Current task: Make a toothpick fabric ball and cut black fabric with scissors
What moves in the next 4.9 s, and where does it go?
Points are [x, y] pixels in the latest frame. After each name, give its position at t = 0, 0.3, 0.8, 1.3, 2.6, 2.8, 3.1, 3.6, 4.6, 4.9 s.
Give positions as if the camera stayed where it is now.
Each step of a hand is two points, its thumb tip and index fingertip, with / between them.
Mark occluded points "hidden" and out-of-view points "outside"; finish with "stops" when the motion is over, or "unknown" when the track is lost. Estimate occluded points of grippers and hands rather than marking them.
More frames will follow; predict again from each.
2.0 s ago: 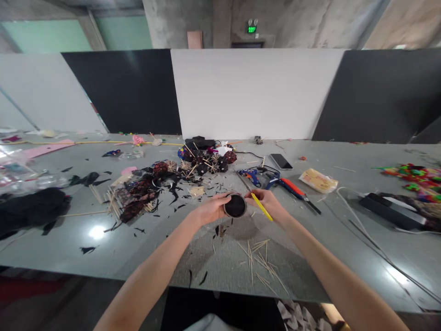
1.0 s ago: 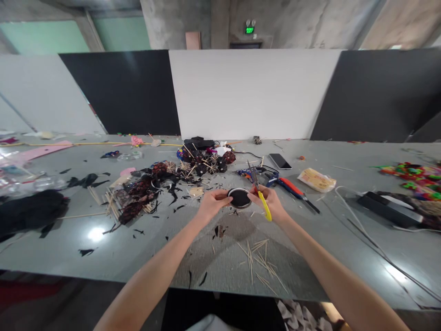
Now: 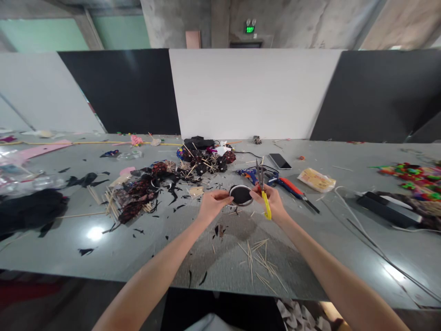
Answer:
scissors with yellow and red handles: [263, 189] [262, 189] [257, 194] [256, 198] [254, 199] [254, 199] [254, 200] [254, 200] [255, 200] [260, 193]
round black fabric piece: [240, 195] [239, 193] [230, 196] [232, 196] [231, 197] [230, 198] [230, 198] [230, 197] [228, 191] [225, 190]
white-rimmed plastic ring: [240, 196] [239, 194] [232, 197] stops
left hand: [234, 198]/[232, 196] [232, 195]/[230, 193] [226, 194]/[228, 191] [226, 198]/[231, 195] stops
right hand: [249, 194]/[253, 194] [248, 195]/[252, 194] [251, 200]/[260, 192] [254, 201]/[260, 197] [254, 200]/[262, 200] [254, 200]/[262, 200] [254, 200]/[263, 200] [254, 201]/[261, 202] [254, 200]/[263, 202] [256, 194]/[266, 200]

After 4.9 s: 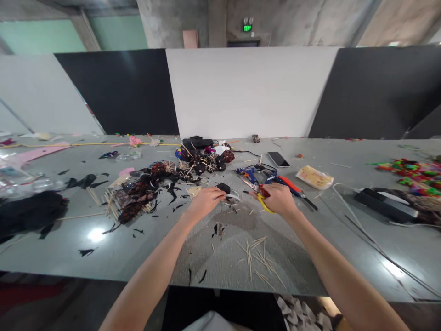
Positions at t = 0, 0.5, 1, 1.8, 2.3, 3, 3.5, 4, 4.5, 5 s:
scissors with yellow and red handles: [258, 191] [267, 183] [265, 184] [257, 185] [251, 191] stops
round black fabric piece: [224, 188] [223, 188] [228, 188] [234, 198] [232, 199] stops
white-rimmed plastic ring: [231, 200] [235, 199] [239, 196] [235, 197] [233, 200] stops
right hand: [254, 192]/[264, 198] [262, 183]/[273, 179] [257, 184]/[262, 191] [246, 190]/[246, 192] [239, 197]/[244, 195] stops

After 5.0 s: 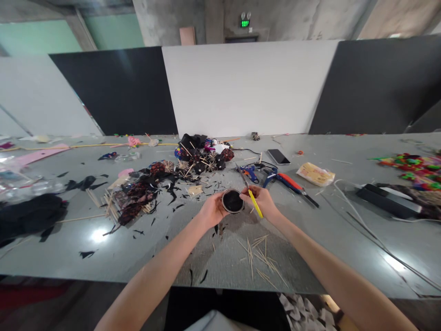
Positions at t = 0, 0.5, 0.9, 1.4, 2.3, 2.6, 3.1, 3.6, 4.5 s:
scissors with yellow and red handles: [249, 190] [250, 190] [250, 190] [250, 190] [258, 185] [251, 189] [255, 188] [255, 189] [250, 194]
round black fabric piece: [233, 201] [233, 201] [233, 200] [233, 199] [224, 190] [231, 194] [234, 194] [235, 197] [233, 205]
white-rimmed plastic ring: [233, 202] [233, 202] [232, 201] [233, 200] [248, 203] stops
left hand: [225, 193]/[231, 192] [228, 196]/[230, 193] [226, 194]/[230, 191] [228, 194]/[232, 190] [217, 185]/[216, 185] [225, 188]/[227, 190] [231, 196]/[232, 190] [230, 201]/[235, 203] [236, 203]/[233, 206]
right hand: [240, 198]/[243, 195] [240, 198]/[243, 195] [240, 197]/[243, 195] [240, 197]/[243, 194] [249, 189]/[254, 189] [240, 196]/[242, 193] [243, 194]/[246, 191] [243, 192]/[247, 195] [238, 202]/[242, 198]

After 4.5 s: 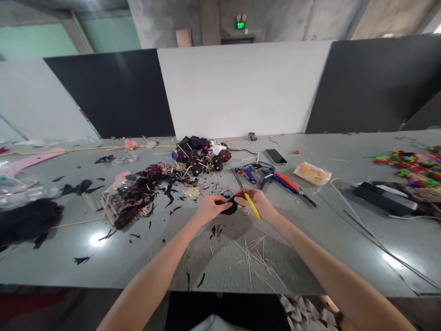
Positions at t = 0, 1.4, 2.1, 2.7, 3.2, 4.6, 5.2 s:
round black fabric piece: [229, 206] [230, 199] [231, 205] [233, 208] [232, 201] [229, 195] [230, 194]
left hand: [232, 204]/[230, 207] [227, 200]/[227, 198] [228, 203]/[230, 203] [235, 207]/[232, 203] [233, 201]/[229, 199] [233, 201]/[234, 201] [234, 201]/[236, 201]

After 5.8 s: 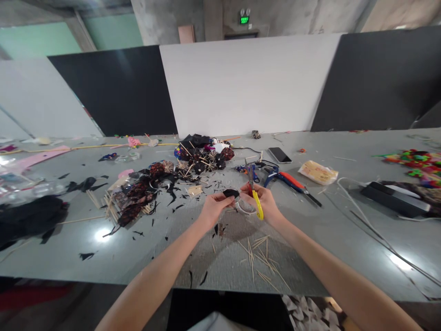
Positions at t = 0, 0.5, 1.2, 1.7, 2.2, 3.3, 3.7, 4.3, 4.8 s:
scissors with yellow and red handles: [254, 190] [251, 193] [245, 199] [245, 199] [245, 199] [248, 194] [251, 199] [249, 203] [249, 203]
round black fabric piece: [231, 193] [222, 186] [220, 185] [221, 186] [221, 186] [222, 188] [224, 193] [225, 195] [225, 196]
left hand: [236, 198]/[234, 201] [228, 191]/[226, 192] [226, 189]/[223, 191] [227, 191]/[225, 192] [227, 191]/[225, 193] [227, 192]/[221, 197] [228, 198]/[223, 200] stops
right hand: [240, 196]/[242, 192] [240, 199]/[249, 194] [238, 203]/[248, 205] [238, 203]/[250, 208] [238, 203]/[251, 209] [241, 199]/[255, 202] [244, 208]/[254, 205] [243, 209]/[256, 209] [244, 208]/[258, 209]

